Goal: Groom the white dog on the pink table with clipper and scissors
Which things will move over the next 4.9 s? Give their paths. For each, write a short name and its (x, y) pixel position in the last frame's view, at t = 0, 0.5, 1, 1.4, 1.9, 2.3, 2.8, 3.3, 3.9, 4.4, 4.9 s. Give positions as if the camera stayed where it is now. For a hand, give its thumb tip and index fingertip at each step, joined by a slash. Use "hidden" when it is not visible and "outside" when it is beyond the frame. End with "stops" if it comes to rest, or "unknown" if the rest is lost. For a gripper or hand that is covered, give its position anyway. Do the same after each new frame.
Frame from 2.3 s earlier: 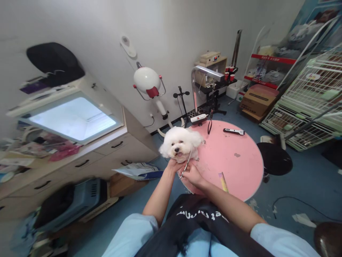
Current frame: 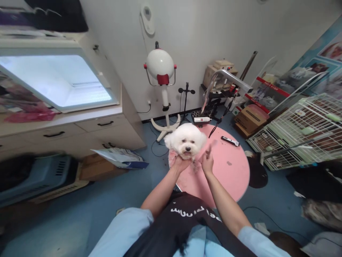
metal grooming scissors: (208, 153) (201, 187) (199, 180) (202, 185) (199, 152) (192, 152) (205, 176) (197, 178) (201, 177) (189, 162) hidden
metal grooming comb: hidden (186, 172) (189, 164) (198, 179) (199, 175) (199, 175) (199, 174) (185, 166) (189, 172) (186, 160) hidden
right hand: (205, 155)/(203, 153) (200, 167)/(196, 167) (200, 165)/(198, 166) (206, 180)/(206, 182) (192, 151)/(193, 153) (189, 151)/(187, 153) (208, 179)/(209, 176) (193, 161)/(190, 161) (196, 160)/(197, 161) (194, 155)/(193, 156) unknown

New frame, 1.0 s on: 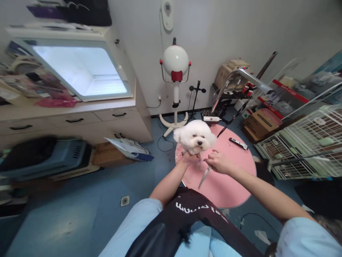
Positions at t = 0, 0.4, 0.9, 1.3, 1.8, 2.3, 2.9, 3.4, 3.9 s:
metal grooming scissors: (205, 176) (206, 182) (207, 149) (199, 149) (209, 174) (202, 174) (206, 174) (196, 158) hidden
metal grooming comb: (197, 159) (202, 175) (205, 171) (205, 171) (203, 172) (193, 161) (196, 167) (194, 155) hidden
right hand: (207, 161)/(204, 162) (211, 178)/(210, 180) (201, 147)/(201, 150) (197, 147)/(195, 149) (212, 177)/(213, 174) (200, 157)/(197, 157) (203, 157)/(204, 158) (201, 151)/(200, 153) unknown

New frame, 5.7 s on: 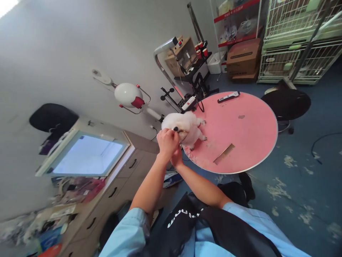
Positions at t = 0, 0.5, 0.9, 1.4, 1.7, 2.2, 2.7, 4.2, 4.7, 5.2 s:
metal grooming scissors: hidden (179, 149) (181, 150) (183, 150) (183, 150) (183, 150) (183, 148) (188, 148) (188, 150) (188, 152)

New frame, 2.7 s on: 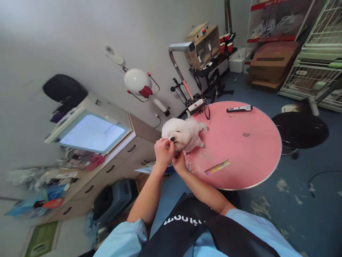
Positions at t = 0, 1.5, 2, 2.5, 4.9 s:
fluffy white dog: (183, 133) (182, 133) (183, 133) (183, 133) (172, 138)
left hand: (170, 142)/(170, 148) (174, 142)/(175, 147) (176, 144)/(177, 148) (176, 143)/(177, 148) (185, 142)/(189, 142)
right hand: (171, 156)/(175, 154) (176, 161)/(180, 155) (175, 161)/(180, 155) (176, 160)/(180, 155) (202, 138)/(199, 139)

